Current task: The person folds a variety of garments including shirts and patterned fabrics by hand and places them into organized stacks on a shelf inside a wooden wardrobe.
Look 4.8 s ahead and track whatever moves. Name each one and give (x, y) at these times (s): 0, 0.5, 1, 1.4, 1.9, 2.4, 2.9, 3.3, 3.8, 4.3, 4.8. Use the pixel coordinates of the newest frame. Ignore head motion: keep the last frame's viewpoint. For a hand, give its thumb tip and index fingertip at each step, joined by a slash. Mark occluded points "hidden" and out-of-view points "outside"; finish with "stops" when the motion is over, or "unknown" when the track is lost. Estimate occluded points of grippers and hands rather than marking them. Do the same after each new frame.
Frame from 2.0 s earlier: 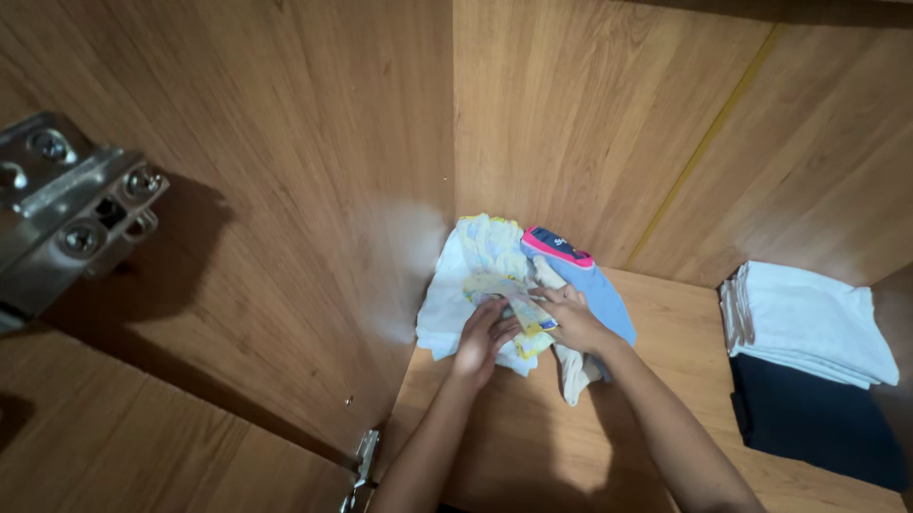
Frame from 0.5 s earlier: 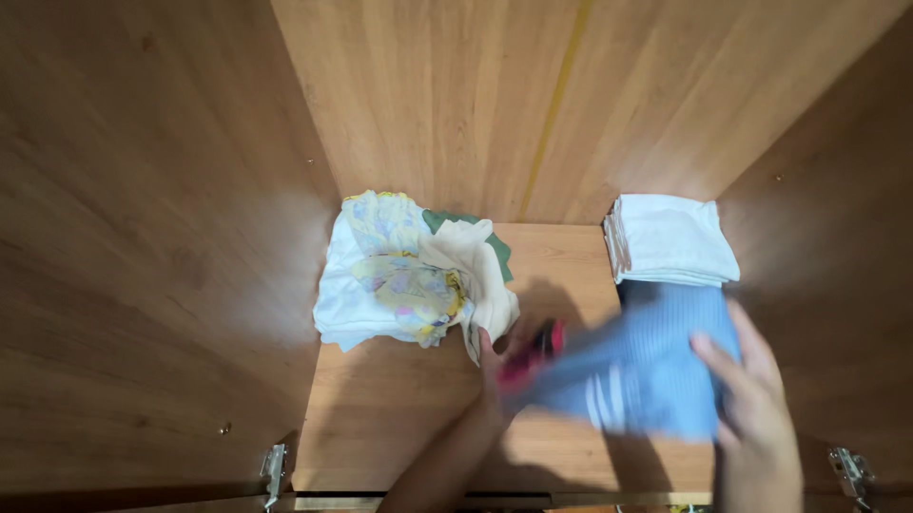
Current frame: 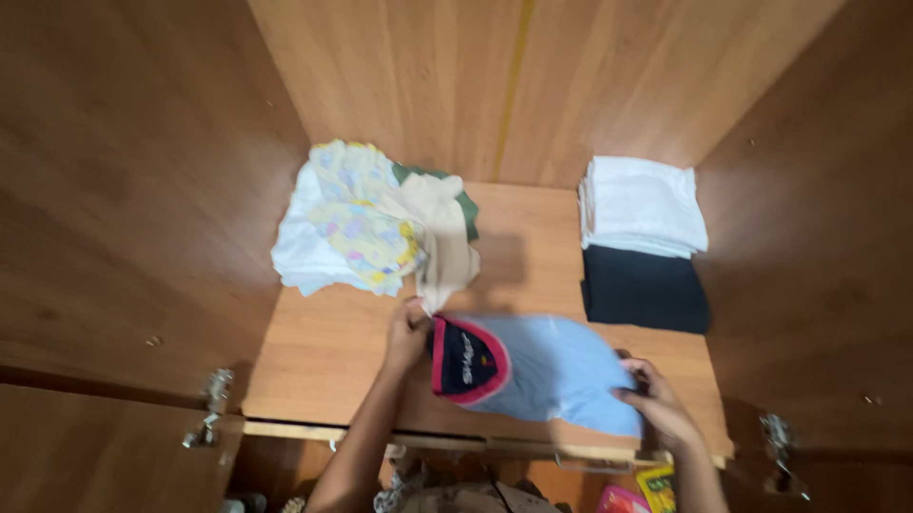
light blue jersey with pink trim: (535, 368) (545, 366) (554, 316) (537, 363) (546, 368) (550, 368) (552, 364) (551, 369) (560, 369) (582, 381) (550, 382)
left hand: (433, 315)/(430, 293) (481, 338)/(478, 320) (456, 335)/(469, 316) (470, 372)/(461, 353) (468, 396)/(475, 372) (529, 401)/(537, 386) (478, 360)/(464, 326) (479, 314)/(475, 302) (564, 340)/(555, 309) (432, 377)/(433, 339) (399, 325)/(370, 303)
right hand: (618, 392)/(619, 365) (608, 363)/(611, 351) (632, 357)/(652, 327) (622, 391)/(633, 377) (648, 433)/(643, 422) (504, 368)/(503, 325) (521, 329)/(522, 330) (527, 338)/(524, 334) (639, 339)/(613, 320) (790, 389)/(768, 365) (627, 403)/(641, 374)

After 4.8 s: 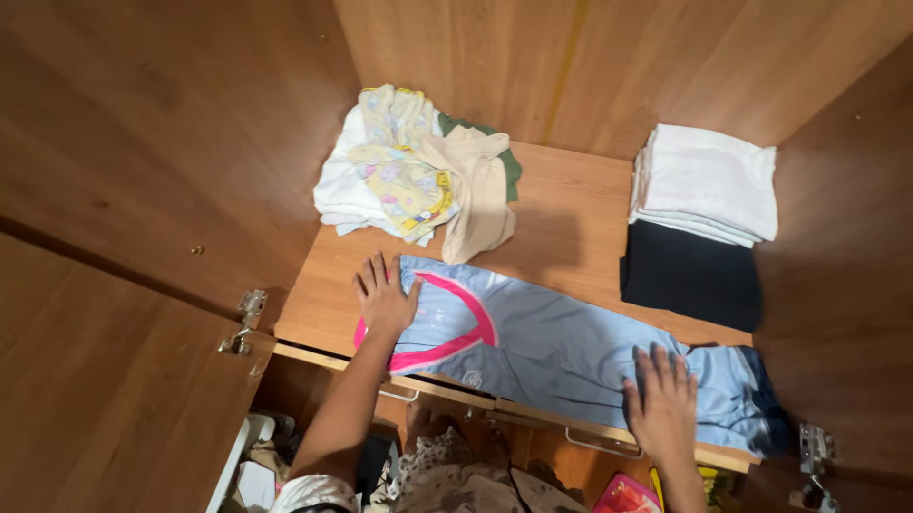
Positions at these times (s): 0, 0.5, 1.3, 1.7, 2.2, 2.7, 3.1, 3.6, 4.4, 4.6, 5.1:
light blue jersey with pink trim: (559, 352) (544, 350) (553, 345) (564, 354) (510, 341) (539, 349) (506, 338) (471, 329) (462, 331) (464, 335) (516, 356)
left hand: (415, 278)/(390, 253) (362, 404)/(353, 359) (360, 318)/(356, 304) (372, 315)/(365, 298) (385, 286)/(380, 255) (509, 356)/(518, 317) (482, 301)/(511, 291) (403, 295)/(398, 274) (380, 293)/(373, 264) (443, 324)/(440, 294) (490, 339)/(484, 301)
right hand: (637, 384)/(657, 357) (504, 373)/(502, 351) (499, 319)/(499, 319) (493, 364)/(493, 347) (690, 372)/(731, 369) (738, 383)/(763, 379) (601, 310)/(616, 295) (529, 334)/(548, 321) (551, 347)/(587, 337) (555, 352)/(565, 351) (605, 349)/(604, 348)

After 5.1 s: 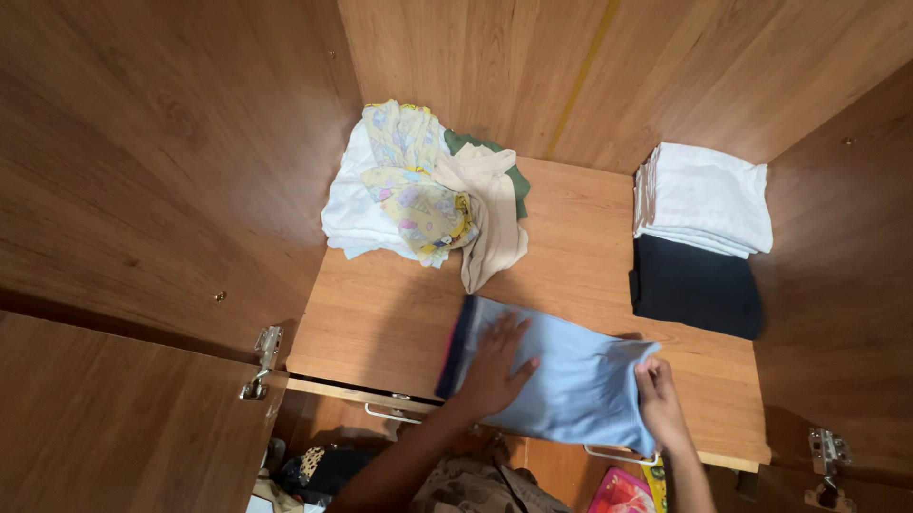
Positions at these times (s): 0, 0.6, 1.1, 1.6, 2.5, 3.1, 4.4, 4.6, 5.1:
light blue jersey with pink trim: (553, 376) (513, 359) (513, 366) (596, 307) (593, 338) (588, 342) (601, 186) (598, 176) (600, 191)
left hand: (533, 363)/(522, 323) (488, 340)/(486, 309) (474, 363)/(468, 319) (529, 268)/(578, 275) (542, 304)/(534, 299) (578, 289)/(576, 277) (600, 198)/(601, 170) (598, 185)/(597, 158) (535, 192)/(520, 157)
right hand: (639, 366)/(636, 364) (552, 376)/(556, 361) (544, 376)/(551, 374) (589, 355)/(569, 332) (648, 363)/(654, 357) (644, 328)/(648, 324) (598, 213)/(609, 184) (601, 196)/(610, 169) (540, 235)/(543, 217)

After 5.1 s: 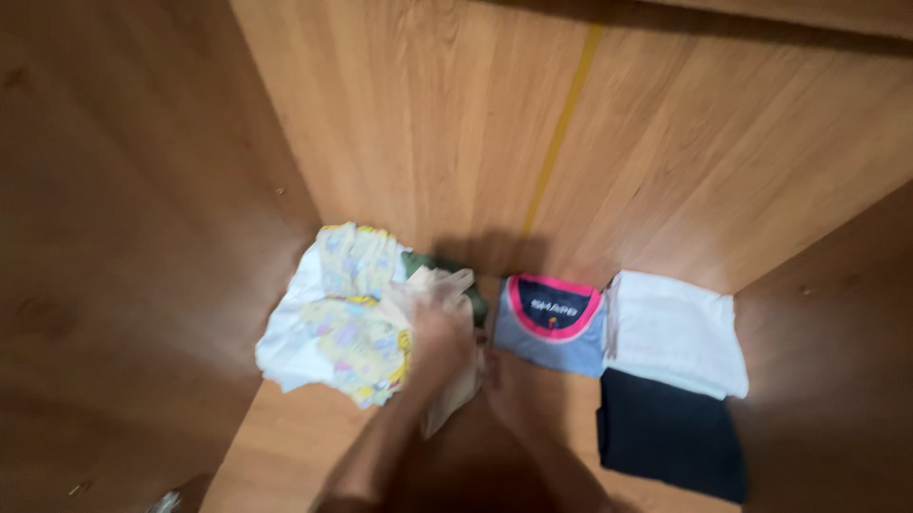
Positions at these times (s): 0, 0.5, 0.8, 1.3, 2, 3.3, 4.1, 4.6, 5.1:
beige T-shirt: (439, 335) (433, 336) (512, 421) (564, 511) outside (533, 443) (553, 446) (549, 430) (528, 489)
left hand: (473, 332)/(457, 294) (415, 327)/(418, 294) outside outside/(537, 473) (354, 474)/(370, 473) (337, 364)/(333, 358) (213, 334)/(189, 292) outside outside
right hand: (482, 375)/(487, 354) (434, 382)/(439, 362) (552, 415)/(521, 396) outside/(558, 498) outside outside/(794, 492) outside outside outside

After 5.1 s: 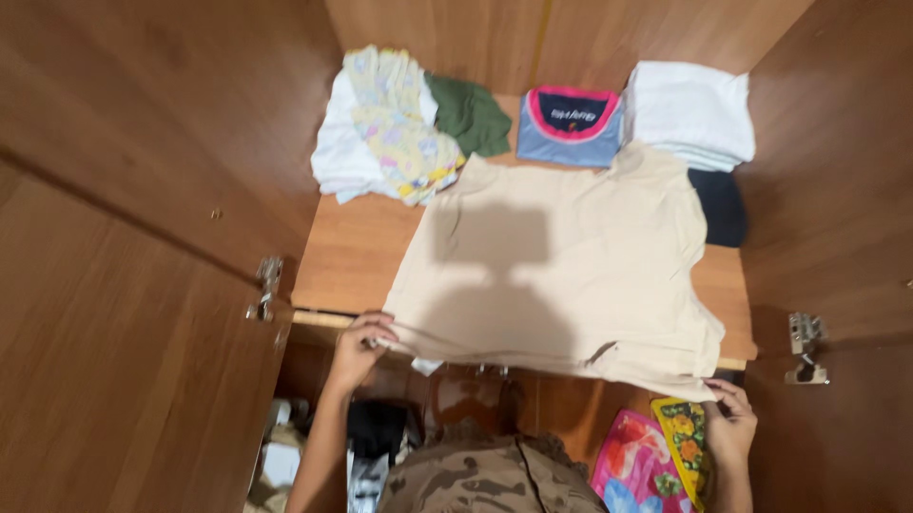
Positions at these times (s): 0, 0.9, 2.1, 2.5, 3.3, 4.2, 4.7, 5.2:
beige T-shirt: (556, 271) (543, 256) (565, 254) stops
left hand: (385, 350)/(393, 342) (386, 277)/(379, 275) (636, 286)/(624, 280) (619, 280)/(625, 274) (635, 290)/(629, 285) (497, 267)/(482, 257) (431, 249)/(412, 249) (433, 250)/(422, 240)
right hand: (702, 393)/(702, 387) (718, 312)/(725, 309) (693, 290)/(700, 301) (716, 297)/(702, 282) (703, 296)/(711, 274) (710, 283)/(721, 283) (711, 297)/(728, 310) (678, 301)/(680, 286)

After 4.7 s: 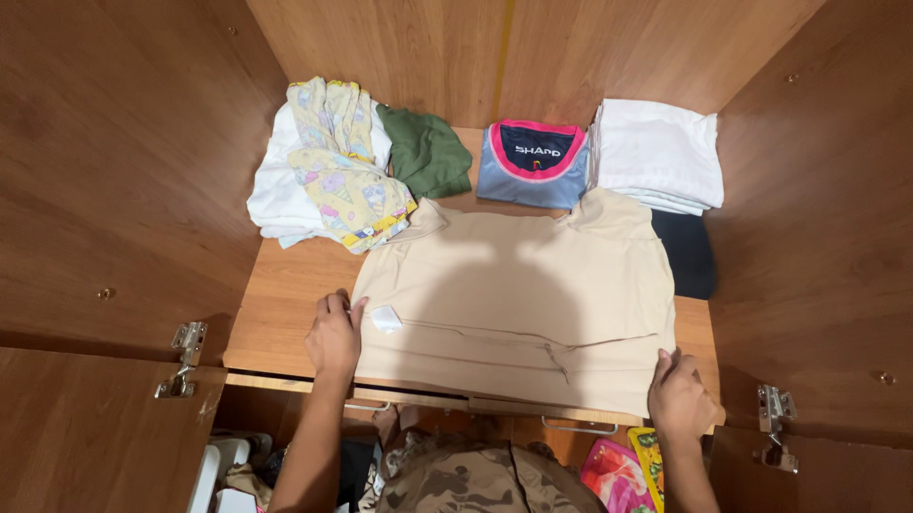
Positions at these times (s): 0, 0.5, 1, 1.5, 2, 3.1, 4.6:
beige T-shirt: (514, 304) (516, 309) (516, 309) (514, 304) (522, 310) (509, 319) (513, 352)
left hand: (366, 301)/(346, 299) (367, 304)/(355, 294) (473, 334)/(472, 324) (475, 332)/(472, 303) (385, 327)/(365, 298) (360, 250)/(349, 227) (375, 277)/(359, 260)
right hand: (663, 356)/(680, 369) (628, 361)/(631, 346) (570, 356)/(573, 345) (551, 345)/(563, 313) (623, 367)/(646, 339) (678, 267)/(682, 248) (668, 318)/(669, 320)

